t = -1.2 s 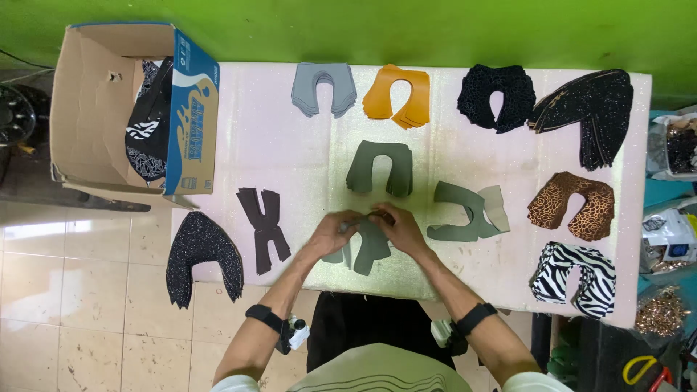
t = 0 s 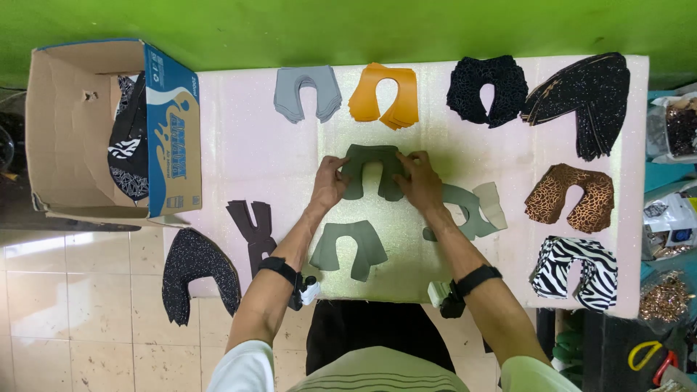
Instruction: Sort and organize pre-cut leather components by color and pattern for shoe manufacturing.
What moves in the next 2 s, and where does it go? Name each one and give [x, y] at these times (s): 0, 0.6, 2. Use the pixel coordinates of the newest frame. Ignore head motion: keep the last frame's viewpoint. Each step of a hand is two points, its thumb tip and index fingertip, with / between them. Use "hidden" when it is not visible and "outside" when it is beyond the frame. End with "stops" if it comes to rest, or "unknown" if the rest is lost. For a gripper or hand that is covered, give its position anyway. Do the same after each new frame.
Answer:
olive green U-shaped leather piece: [351, 230] [346, 230] [372, 159]
left hand: [346, 177]/[349, 159] [333, 236]/[335, 218] [346, 176]/[352, 161]
right hand: [394, 177]/[398, 154] [363, 237]/[358, 221] [393, 175]/[393, 160]

